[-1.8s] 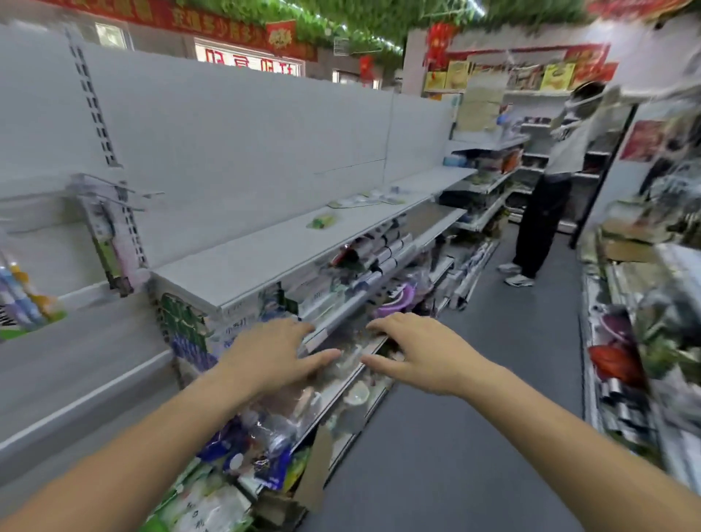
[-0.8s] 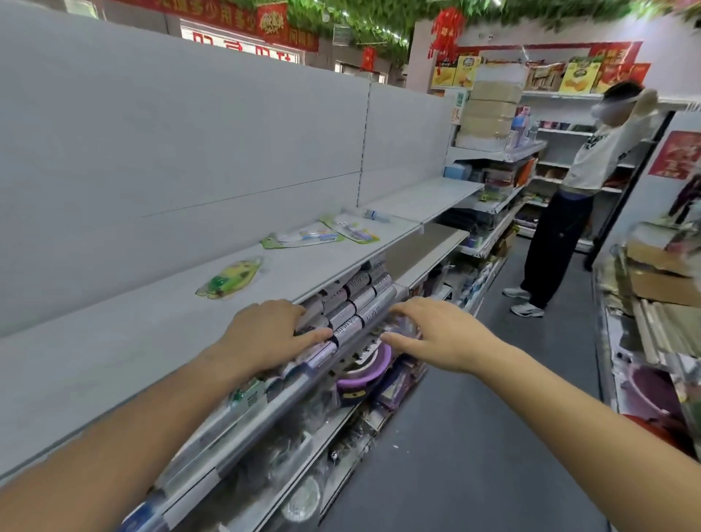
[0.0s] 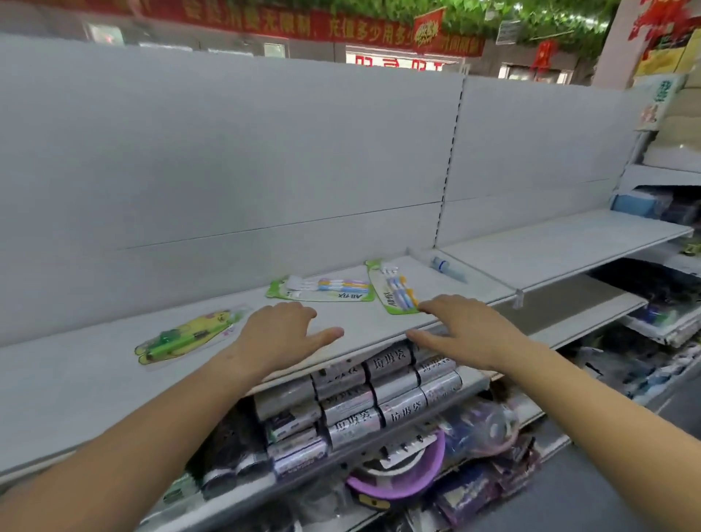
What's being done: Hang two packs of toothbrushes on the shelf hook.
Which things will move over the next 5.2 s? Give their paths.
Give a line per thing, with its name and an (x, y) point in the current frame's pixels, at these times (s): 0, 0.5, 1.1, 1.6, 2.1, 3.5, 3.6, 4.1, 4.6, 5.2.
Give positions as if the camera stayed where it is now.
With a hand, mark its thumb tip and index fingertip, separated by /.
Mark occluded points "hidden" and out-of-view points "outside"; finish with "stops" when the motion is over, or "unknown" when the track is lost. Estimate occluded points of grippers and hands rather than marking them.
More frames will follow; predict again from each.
green three-toothbrush pack: (392, 287) (392, 287) (394, 287) (379, 286) (260, 349) hidden hidden hidden hidden hidden
blue toothbrush in clear case: (440, 264) (440, 264) (433, 257) (439, 253) (378, 289) outside outside outside hidden outside
left hand: (342, 328)/(316, 311) (365, 288)/(344, 299) (420, 284)/(380, 285) (393, 283)/(377, 279) (315, 364)/(255, 366) unknown
right hand: (409, 330)/(416, 304) (408, 285)/(413, 271) (441, 257)/(443, 260) (445, 258)/(444, 259) (397, 298)/(371, 286) outside outside outside unknown

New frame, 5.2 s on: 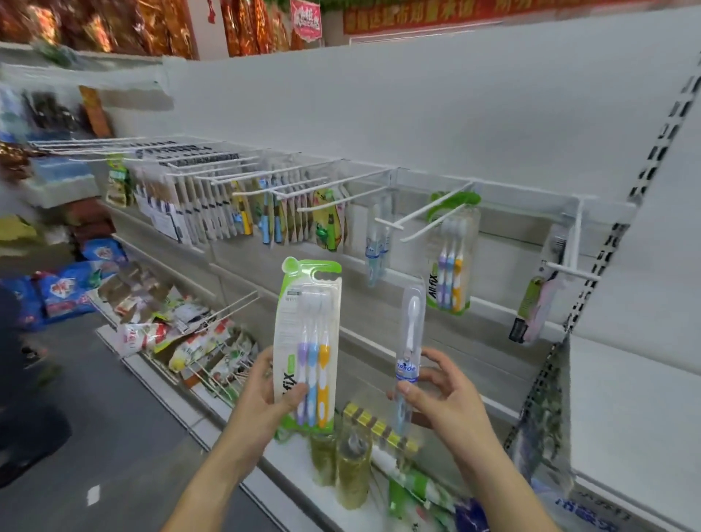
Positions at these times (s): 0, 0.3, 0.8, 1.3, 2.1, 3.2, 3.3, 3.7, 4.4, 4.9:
green three-toothbrush pack: (307, 346) (318, 323) (285, 322) (290, 341) (243, 347) (256, 339) (256, 339) (262, 344) (369, 352) (368, 323)
blue toothbrush in clear case: (409, 360) (396, 347) (341, 350) (348, 355) (290, 281) (364, 251) (365, 251) (357, 247) (343, 239) (343, 239)
left hand: (315, 386)/(295, 350) (313, 367)/(309, 333) (262, 359)/(287, 331) (271, 384)/(290, 350) (229, 388)/(241, 355) (222, 403)/(254, 357) (209, 405)/(254, 360) (239, 384)/(260, 350) (357, 403)/(370, 357) (359, 373)/(359, 337)
right hand: (400, 384)/(411, 352) (388, 370)/(404, 340) (336, 377)/(361, 350) (341, 386)/(367, 356) (284, 304)/(307, 277) (356, 261)/(372, 255) (361, 261)/(373, 255) (358, 261)/(368, 259) (385, 327)/(401, 300) (384, 299)/(401, 271)

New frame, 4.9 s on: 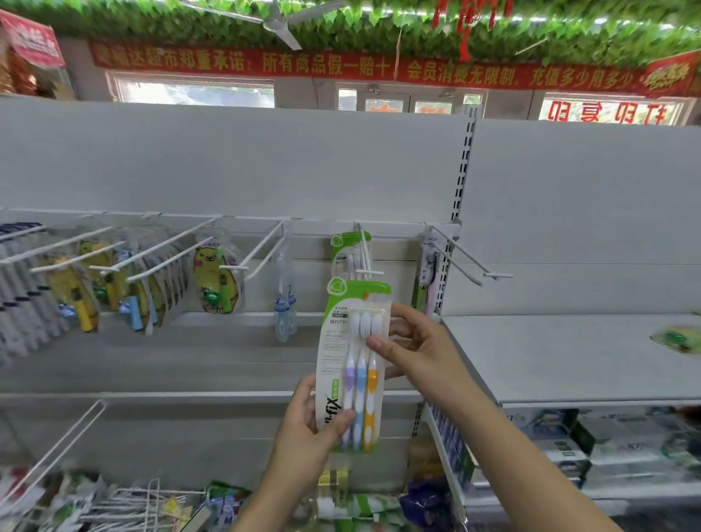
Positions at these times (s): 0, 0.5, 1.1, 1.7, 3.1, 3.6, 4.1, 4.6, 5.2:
green three-toothbrush pack: (353, 365) (354, 349) (351, 318) (353, 289) hidden hidden hidden hidden hidden
left hand: (353, 416)/(340, 384) (360, 391)/(341, 361) (348, 350)/(329, 330) (340, 317)/(331, 303) outside outside outside/(696, 336) outside/(663, 321) outside/(675, 334)
right hand: (371, 338)/(372, 310) (370, 324)/(381, 291) (360, 292)/(369, 268) (362, 272)/(370, 258) outside outside outside outside outside

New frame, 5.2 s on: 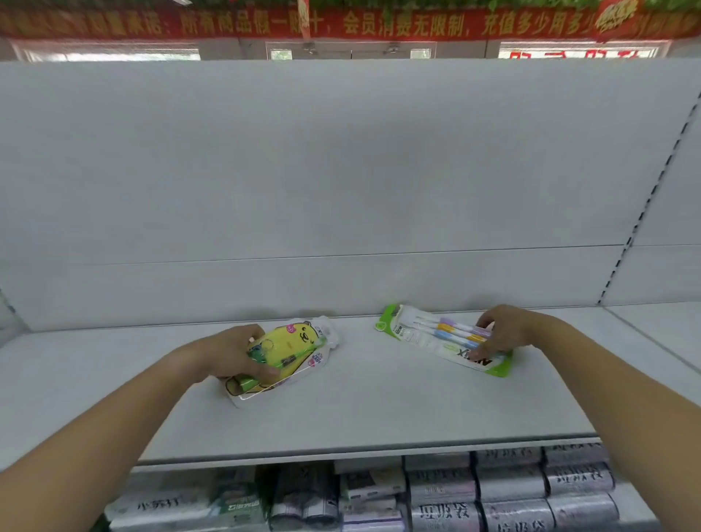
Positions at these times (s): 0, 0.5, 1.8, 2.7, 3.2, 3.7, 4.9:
yellow bear toothbrush pack: (280, 354) (180, 354) outside outside outside outside outside
green three-toothbrush pack: (444, 338) (337, 297) outside outside outside outside outside
left hand: (281, 379)/(265, 351) (163, 383)/(154, 358) outside outside outside outside outside
right hand: (467, 357)/(479, 330) (346, 339)/(346, 319) outside outside outside outside outside

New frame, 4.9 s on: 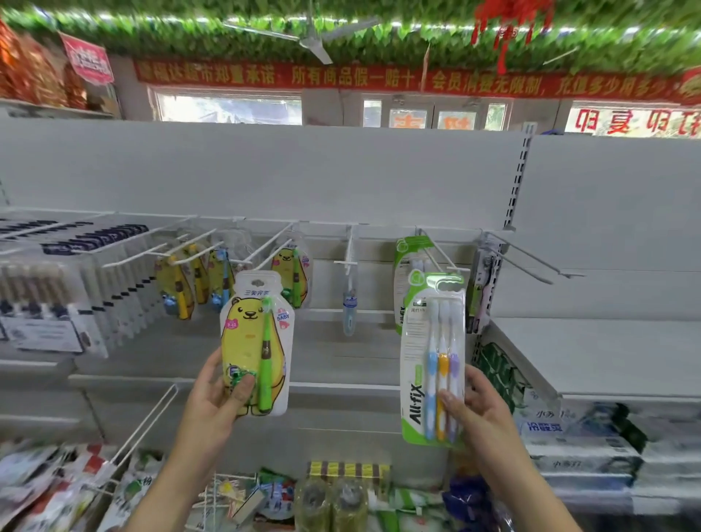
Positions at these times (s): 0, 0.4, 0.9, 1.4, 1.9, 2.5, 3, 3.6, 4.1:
yellow bear toothbrush pack: (257, 344) (255, 335) (257, 336) (252, 329) (266, 308) (280, 290) (285, 281) stops
green three-toothbrush pack: (434, 359) (436, 352) (435, 343) (433, 339) (430, 323) (421, 298) (415, 291) stops
left hand: (257, 379)/(240, 344) (259, 365)/(239, 338) (261, 365)/(241, 337) (249, 356)/(233, 328) (263, 327)/(246, 306) (278, 305)/(261, 280) (283, 296)/(265, 272) (283, 298)/(267, 272) (281, 307)/(262, 285)
right hand: (440, 398)/(440, 376) (442, 388)/(440, 361) (447, 378)/(439, 348) (443, 372)/(438, 344) (433, 344)/(449, 321) (428, 319)/(441, 299) (421, 312)/(435, 298) (424, 314)/(427, 301) (427, 312)/(434, 299)

